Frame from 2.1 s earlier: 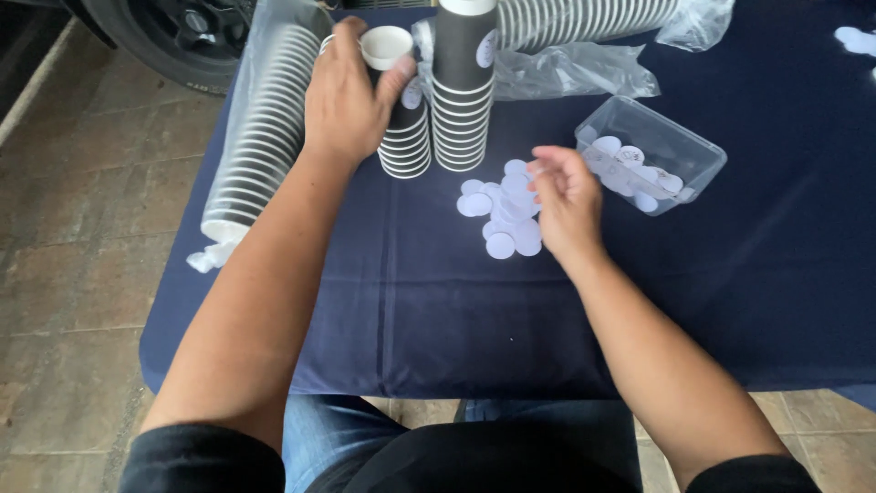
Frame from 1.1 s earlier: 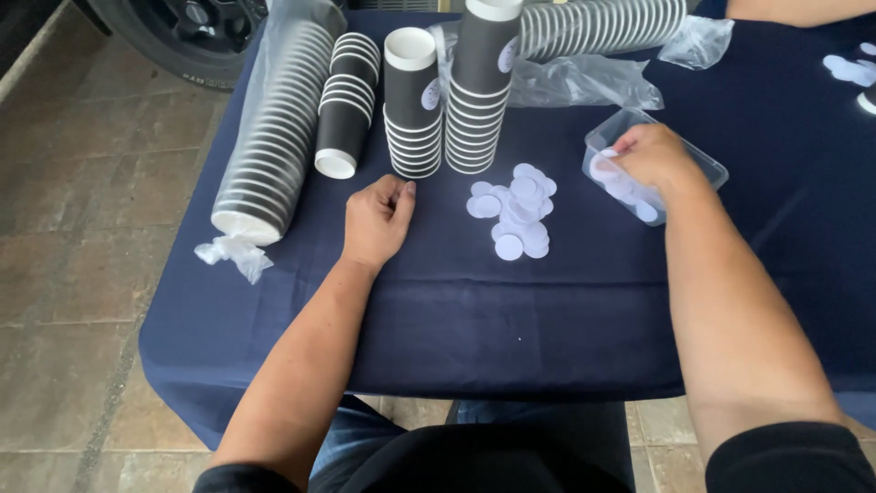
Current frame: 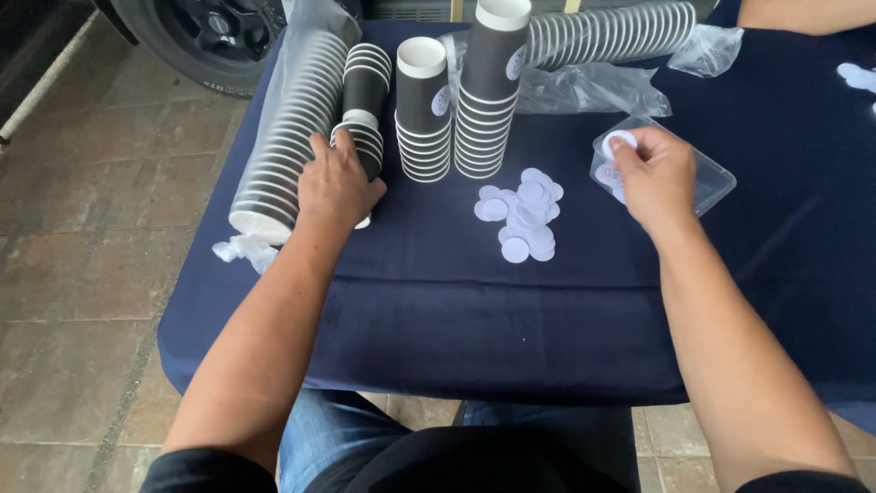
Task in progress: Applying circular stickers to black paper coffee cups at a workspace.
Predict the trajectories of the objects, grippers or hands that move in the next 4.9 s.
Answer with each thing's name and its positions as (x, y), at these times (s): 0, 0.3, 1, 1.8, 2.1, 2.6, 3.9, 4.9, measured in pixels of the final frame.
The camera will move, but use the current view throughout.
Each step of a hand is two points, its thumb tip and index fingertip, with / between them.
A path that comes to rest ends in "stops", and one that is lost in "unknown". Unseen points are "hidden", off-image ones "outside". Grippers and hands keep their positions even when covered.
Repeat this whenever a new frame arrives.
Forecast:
black paper cup: (361, 208) (362, 222) (340, 210) stops
round logo sticker: (619, 144) (590, 165) (525, 197) (505, 198) stops
left hand: (375, 186)/(343, 152) (384, 195)/(344, 140) (507, 197)/(512, 197) (502, 200)/(503, 198) (506, 201)/(509, 201) (503, 203)/(507, 200) stops
right hand: (616, 142)/(610, 151) (588, 160)/(586, 150) (521, 200)/(519, 191) (509, 206)/(508, 199) (511, 206)/(509, 199) (511, 205)/(510, 199) (509, 210)/(504, 203) (506, 210)/(501, 202)

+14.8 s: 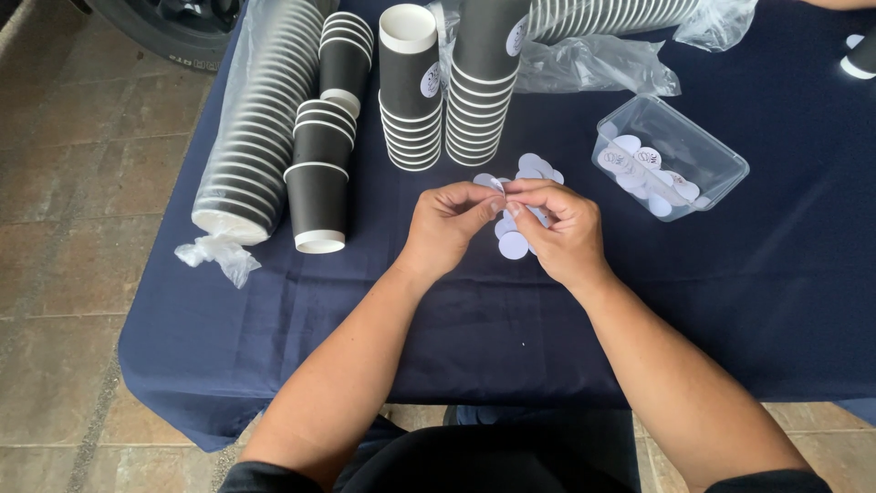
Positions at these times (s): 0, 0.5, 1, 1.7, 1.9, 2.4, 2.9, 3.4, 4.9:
black paper cup: (318, 208) (318, 208) (318, 208) (318, 208) (318, 208) (318, 208) (318, 208) (318, 208) (446, 245)
round logo sticker: (498, 189) (498, 190) (500, 191) (500, 192) (500, 192) (500, 192) (505, 196) (525, 230) (533, 178)
left hand: (505, 199)/(509, 193) (508, 202)/(510, 196) (509, 204)/(511, 197) (511, 207)/(513, 200) (512, 204)/(510, 199) (509, 200)/(509, 199) (499, 203)/(502, 201) (511, 216)/(487, 183) (443, 229)/(434, 192)
right hand: (509, 205)/(508, 200) (512, 207)/(511, 202) (511, 208)/(513, 203) (515, 205)/(514, 204) (510, 207)/(511, 205) (508, 207)/(507, 204) (541, 185)/(536, 183) (521, 216)/(502, 214) (544, 180)/(542, 170)

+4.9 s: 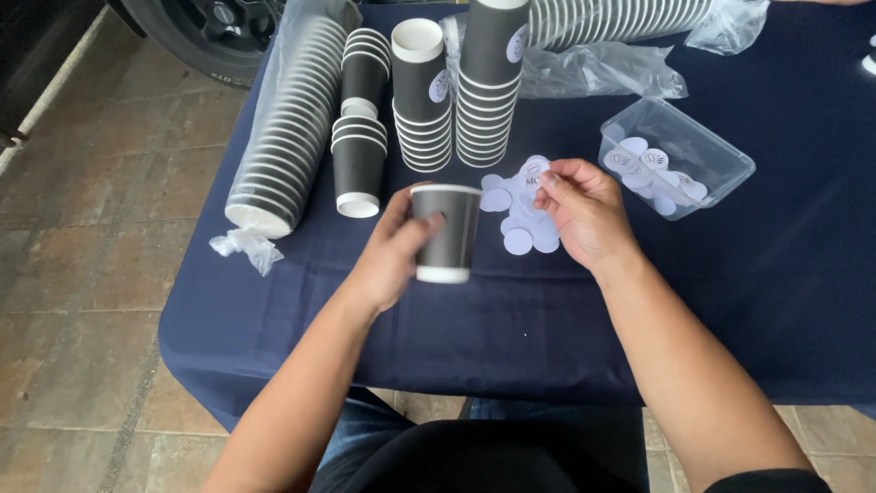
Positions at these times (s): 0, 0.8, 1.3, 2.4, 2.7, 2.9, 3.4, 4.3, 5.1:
black paper cup: (445, 233) (497, 181) (499, 176) (494, 184) (494, 184) (494, 185) (494, 186) (497, 191) (503, 186)
round logo sticker: (535, 175) (525, 189) (525, 192) (504, 191) (505, 191) (505, 192) (505, 192) (497, 198) (493, 202)
left hand: (444, 218)/(439, 187) (473, 162)/(492, 169) (512, 187)/(486, 169) (475, 172)/(500, 170) (476, 174)/(501, 171) (475, 174)/(502, 172) (479, 171)/(504, 172) (507, 184)/(504, 179) (521, 208)/(498, 187)
right hand: (545, 177)/(544, 167) (535, 188)/(536, 177) (538, 191)/(535, 181) (518, 189)/(531, 176) (518, 190)/(533, 177) (518, 190)/(533, 177) (518, 189)/(535, 176) (510, 193)/(541, 157) (523, 185)/(530, 155)

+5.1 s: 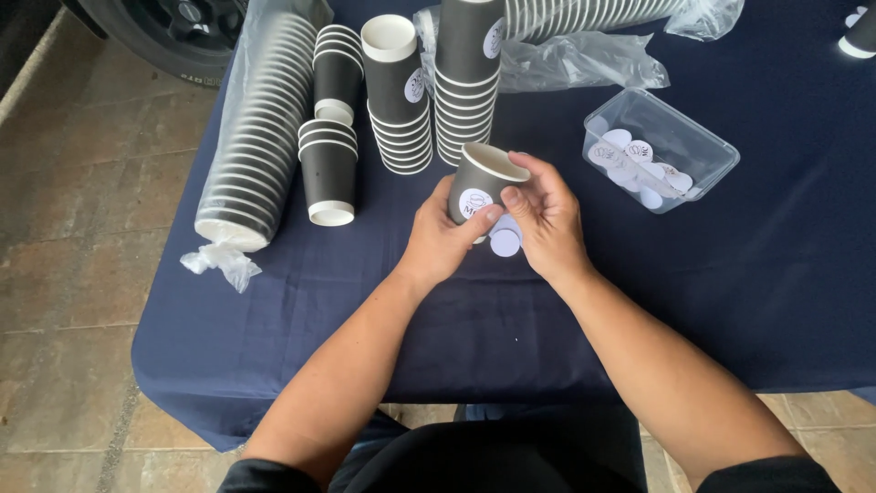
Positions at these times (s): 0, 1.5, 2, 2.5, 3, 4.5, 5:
black paper cup: (485, 188) hidden (387, 58) stops
round logo sticker: (475, 204) hidden (413, 72) stops
black paper cup: (328, 181) (328, 181) (328, 181) (343, 196) (338, 205) (423, 256) (430, 252)
short stack of black paper cups: (327, 133) (327, 133) (327, 133) (357, 139) (347, 166) (334, 144) (314, 169)
right hand: (504, 188)/(510, 155) (527, 179)/(531, 145) (517, 182)/(518, 152) (509, 186)/(511, 158) (500, 194)/(500, 169) (435, 275)/(425, 222) (439, 283)/(430, 212)

